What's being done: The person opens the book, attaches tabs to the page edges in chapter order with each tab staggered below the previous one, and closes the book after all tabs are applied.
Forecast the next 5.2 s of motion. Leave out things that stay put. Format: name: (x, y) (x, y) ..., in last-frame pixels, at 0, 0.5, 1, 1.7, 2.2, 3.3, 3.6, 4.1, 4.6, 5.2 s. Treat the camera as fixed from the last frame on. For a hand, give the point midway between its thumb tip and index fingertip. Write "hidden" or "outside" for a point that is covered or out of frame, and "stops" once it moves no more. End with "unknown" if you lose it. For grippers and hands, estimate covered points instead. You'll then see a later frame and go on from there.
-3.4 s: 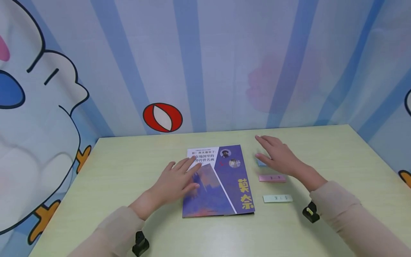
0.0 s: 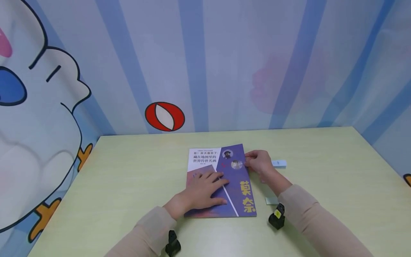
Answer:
right hand: (242, 157) (241, 155) (240, 164) (243, 174) (242, 171) (237, 162) (231, 160) (221, 163) (212, 163) (201, 170)

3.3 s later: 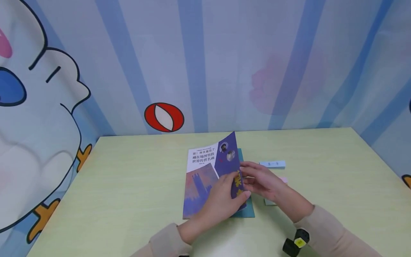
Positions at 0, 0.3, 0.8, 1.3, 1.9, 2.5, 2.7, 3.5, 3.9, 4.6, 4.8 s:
purple illustrated art book: (217, 181) (217, 181) (217, 180) (217, 181) (212, 180) (202, 178) (198, 177) (188, 180) (187, 181) stops
left hand: (241, 176) (237, 173) (224, 175) (210, 171) (190, 168) (169, 169) (161, 168) (133, 174) (126, 184) (130, 193) (137, 183)
right hand: (236, 163) (230, 160) (220, 163) (211, 163) (200, 170) (191, 179) (188, 182) (177, 202) (179, 208) (181, 212) (182, 215)

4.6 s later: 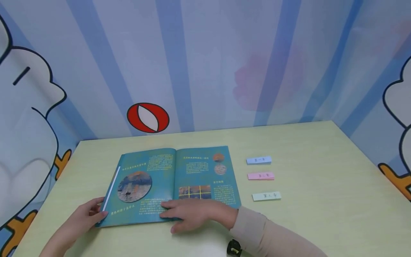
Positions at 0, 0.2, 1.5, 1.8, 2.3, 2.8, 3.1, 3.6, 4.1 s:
left hand: (115, 198) (122, 187) (177, 172) (178, 172) (189, 178) (199, 189) (205, 195) (206, 199) (206, 201)
right hand: (168, 215) (170, 217) (171, 214) (180, 202) (201, 174) (216, 167) (222, 166) (226, 165) (226, 164)

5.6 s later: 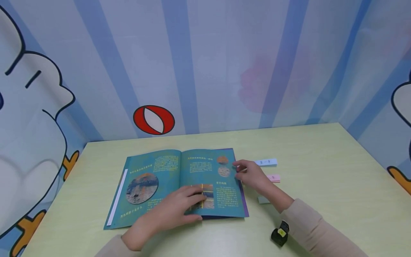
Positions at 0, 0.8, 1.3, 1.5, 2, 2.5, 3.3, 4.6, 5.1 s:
left hand: (204, 202) (203, 202) (206, 203) (207, 203) (208, 204) (208, 204) (209, 200) (205, 168) (206, 167)
right hand: (232, 166) (233, 164) (233, 163) (233, 162) (232, 160) (231, 158) (230, 156) (208, 159) (201, 160)

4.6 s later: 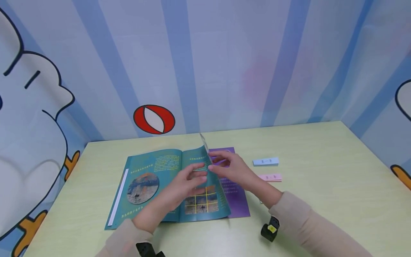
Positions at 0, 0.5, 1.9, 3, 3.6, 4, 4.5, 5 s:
left hand: (206, 167) (207, 166) (182, 170) (144, 181) (132, 184) (129, 187) (139, 176) (183, 168)
right hand: (209, 159) (202, 159) (193, 166) (177, 187) (173, 203) (175, 210) unknown

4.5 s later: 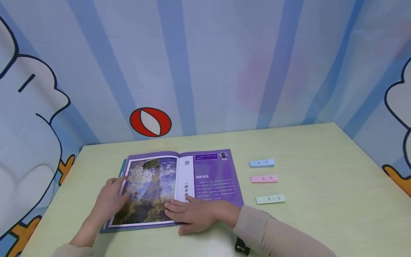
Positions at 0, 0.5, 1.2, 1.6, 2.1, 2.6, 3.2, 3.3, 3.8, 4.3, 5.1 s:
left hand: (135, 179) (180, 170) (180, 171) (181, 166) (181, 163) (181, 163) (181, 163) (182, 163) (183, 160) (197, 156) (223, 158)

